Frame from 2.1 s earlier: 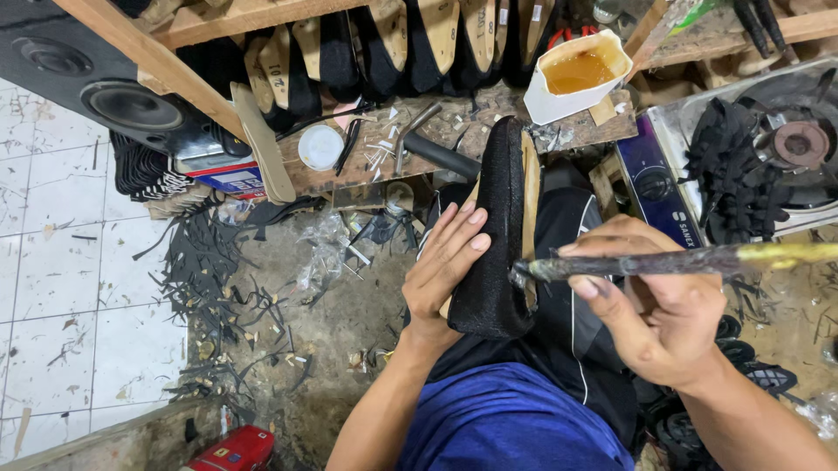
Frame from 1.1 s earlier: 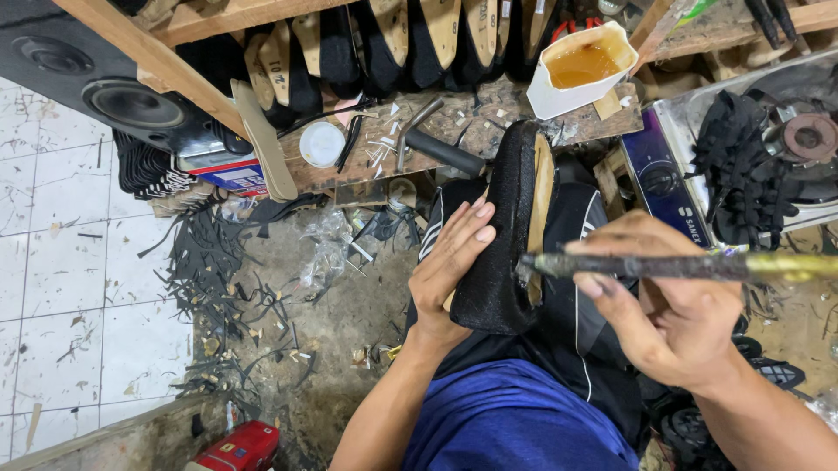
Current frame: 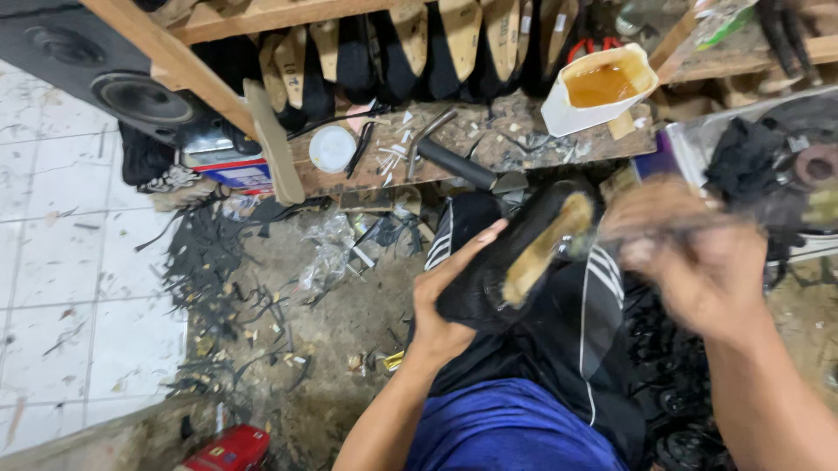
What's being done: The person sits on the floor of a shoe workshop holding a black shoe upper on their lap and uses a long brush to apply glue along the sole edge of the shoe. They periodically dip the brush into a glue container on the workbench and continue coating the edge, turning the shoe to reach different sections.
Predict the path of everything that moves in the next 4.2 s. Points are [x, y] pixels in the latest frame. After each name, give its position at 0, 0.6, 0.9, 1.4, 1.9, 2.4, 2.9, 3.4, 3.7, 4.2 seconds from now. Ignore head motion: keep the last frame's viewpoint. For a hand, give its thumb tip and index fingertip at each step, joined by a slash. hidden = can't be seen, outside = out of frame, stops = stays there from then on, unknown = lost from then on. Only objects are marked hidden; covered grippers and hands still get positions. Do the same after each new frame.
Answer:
black shoe on a wooden last: [519, 256] [475, 214] [490, 210] [511, 228] [515, 243] [513, 240] [519, 239] [523, 248] [527, 248] [531, 262]
long glue brush with yellow handle end: [694, 225] [691, 37] [677, 67] [703, 264] [699, 220] [706, 276] [708, 255] [708, 290] [708, 280] [710, 319]
left hand: [505, 284]/[493, 234] [477, 249]/[457, 205] [499, 250]/[475, 204] [513, 269]/[497, 229] [515, 285]/[507, 248] [514, 281]/[505, 244] [521, 280]/[511, 240] [518, 279]/[511, 235] [521, 280]/[516, 237] [531, 291]/[520, 238]
right hand: [634, 244]/[620, 230] [617, 90]/[632, 84] [623, 121]/[627, 115] [585, 266]/[592, 236] [598, 259]/[591, 237] [601, 302]/[598, 277] [605, 285]/[601, 258] [614, 306]/[615, 280] [608, 297]/[611, 265] [609, 322]/[605, 291]

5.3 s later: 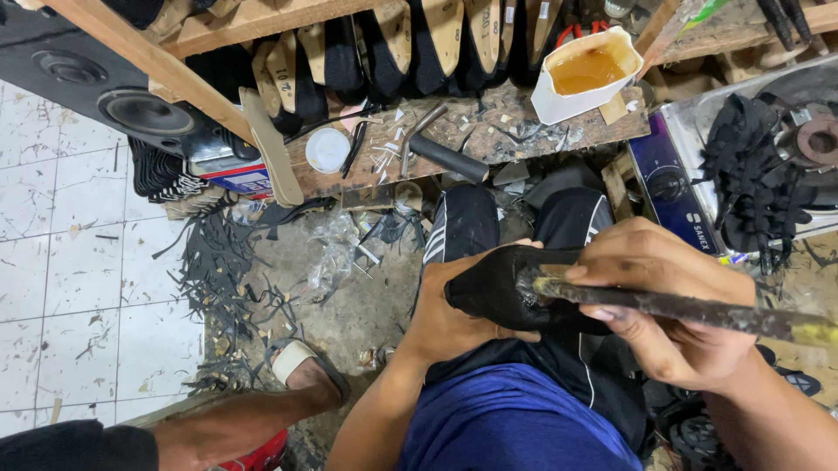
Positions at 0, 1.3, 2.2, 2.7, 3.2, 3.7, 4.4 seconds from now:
black shoe on a wooden last: [513, 289] [504, 283] [505, 296] [505, 300] [503, 304] [502, 306] [499, 299]
long glue brush with yellow handle end: [687, 310] [688, 231] [678, 282] [650, 305] [654, 288] [624, 316] [650, 303]
left hand: [535, 342]/[529, 247] [483, 274]/[474, 232] [477, 261]/[481, 224] [472, 269]/[481, 238] [476, 261]/[485, 246] [474, 253]/[486, 245] [478, 266]/[477, 226]
right hand: [593, 306]/[589, 274] [578, 225]/[587, 203] [575, 242]/[576, 216] [573, 249]/[564, 224] [566, 233]/[571, 209] [565, 261]/[559, 232] [566, 244]/[574, 215]

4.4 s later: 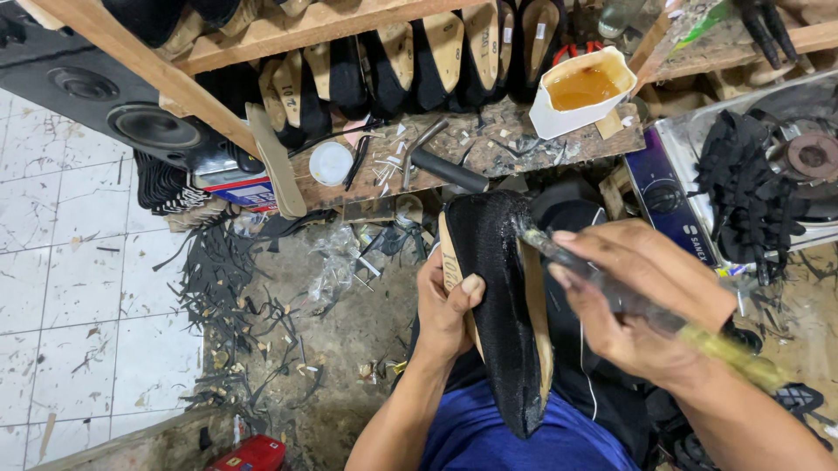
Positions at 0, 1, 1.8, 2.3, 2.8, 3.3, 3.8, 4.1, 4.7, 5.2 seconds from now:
black shoe on a wooden last: [501, 309] [499, 312] [505, 323] [501, 318] [503, 318] [505, 318] [498, 313] [484, 299] [449, 316] [497, 289]
long glue brush with yellow handle end: [651, 310] [621, 332] [610, 328] [592, 347] [599, 355] [590, 333] [608, 291] [611, 319] [707, 268] [736, 188]
left hand: [480, 276]/[479, 237] [477, 276]/[478, 246] [473, 262]/[473, 277] [460, 255]/[481, 260] [465, 253]/[478, 265] [472, 259]/[485, 266] [462, 263]/[493, 246] [441, 258]/[479, 231] [450, 270]/[484, 251] [453, 244]/[484, 235]
right hand: [567, 253]/[575, 224] [574, 270]/[564, 241] [553, 281]/[550, 245] [542, 302]/[540, 267] [548, 309]/[542, 275] [546, 290]/[546, 258] [556, 268]/[552, 237] [562, 313]/[535, 287] [664, 273]/[671, 258] [661, 195]/[664, 182]

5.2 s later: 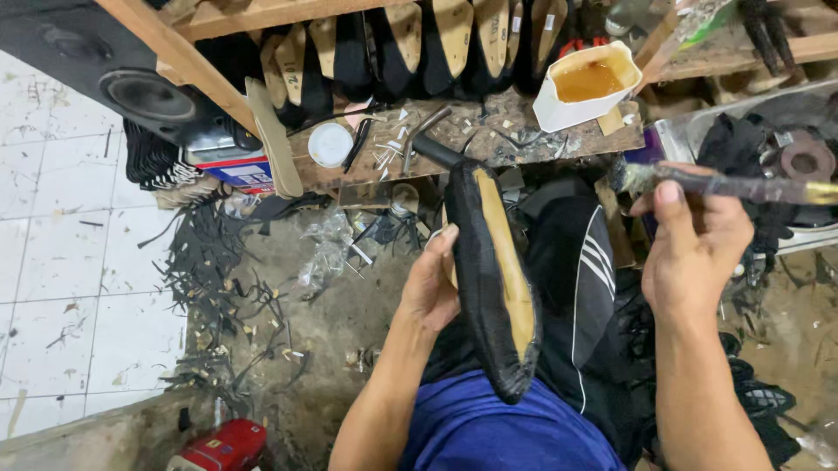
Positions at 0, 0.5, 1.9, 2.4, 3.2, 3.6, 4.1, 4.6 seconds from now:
black shoe on a wooden last: [492, 277] [450, 280] [477, 289] [478, 290] [470, 280] [477, 282] [477, 278] [472, 275]
long glue brush with yellow handle end: [733, 186] [669, 31] [632, 261] [606, 298] [594, 351] [596, 329] [585, 365] [554, 416]
left hand: [451, 230]/[482, 223] [421, 227]/[468, 228] [450, 244]/[464, 218] [446, 245]/[459, 219] [427, 237]/[453, 209] [440, 238]/[461, 213] [441, 237]/[460, 210] [437, 231]/[455, 209]
right hand: [660, 190]/[663, 178] [600, 85]/[610, 74] [553, 232]/[556, 209] [542, 253]/[538, 235] [534, 305]/[523, 288] [539, 277]/[534, 258] [533, 328]/[527, 288] [505, 353]/[509, 332]

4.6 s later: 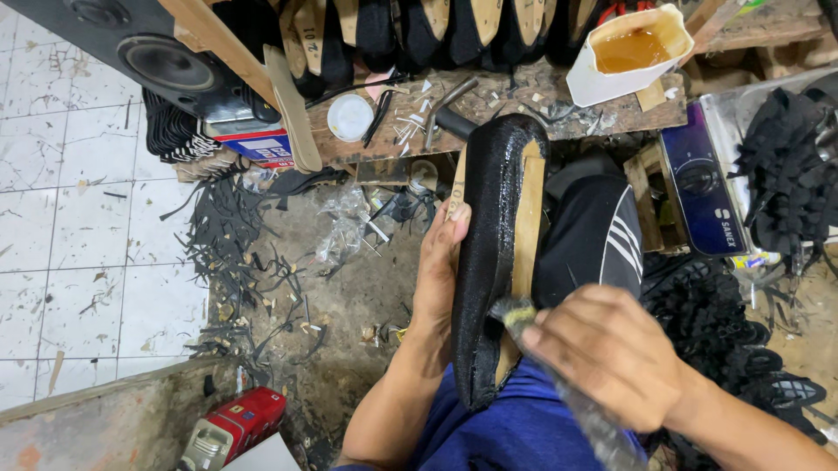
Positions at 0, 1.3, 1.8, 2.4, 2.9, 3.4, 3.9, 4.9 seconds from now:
black shoe on a wooden last: [498, 258] [482, 273] [452, 261] [511, 252] [570, 231] [553, 225] [537, 214] [529, 217]
long glue brush with yellow handle end: [583, 406] [576, 293] [679, 250] [786, 205] [765, 209] [750, 212] [707, 241] [703, 269]
left hand: [463, 211]/[482, 189] [449, 229]/[477, 202] [459, 216]/[499, 197] [456, 212]/[498, 199] [496, 241]/[472, 210] [524, 267]/[503, 230] [525, 257]/[526, 237] [513, 275]/[520, 254]
right hand: [531, 339]/[538, 318] [563, 246]/[561, 210] [710, 260]/[738, 227] [723, 203]/[806, 179] [643, 203]/[650, 165] [733, 194]/[720, 180] [624, 234]/[631, 210] [615, 247]/[611, 228]

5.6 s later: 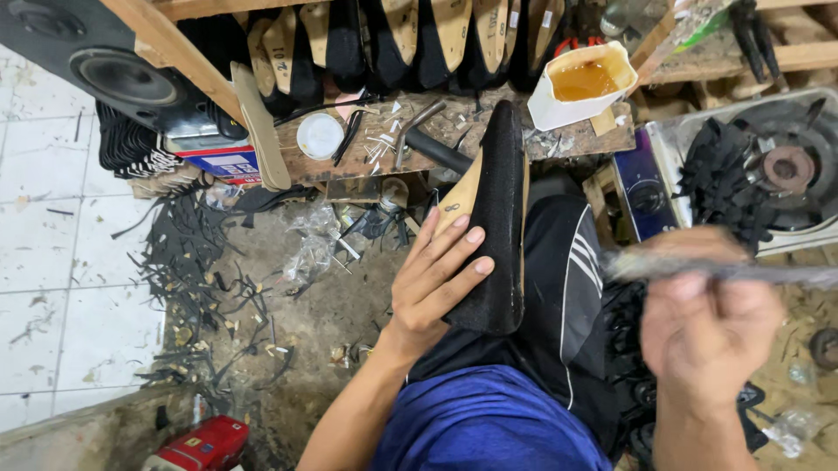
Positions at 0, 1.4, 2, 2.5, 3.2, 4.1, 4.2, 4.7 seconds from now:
black shoe on a wooden last: [488, 222] [489, 229] [522, 222] [605, 219] outside stops
long glue brush with yellow handle end: [740, 272] [659, 348] [724, 218] [679, 232] [636, 244] [611, 240] [609, 241] [604, 243]
left hand: [482, 279]/[489, 257] [485, 272]/[481, 248] [473, 260]/[445, 202] [531, 287]/[512, 217] outside outside outside [455, 251]/[437, 221]
right hand: [677, 278]/[666, 265] [554, 317]/[554, 295] [683, 201]/[708, 168] [713, 159]/[673, 114] [601, 245]/[648, 213] [584, 246]/[624, 219] [582, 247]/[623, 219] [592, 233]/[633, 211]

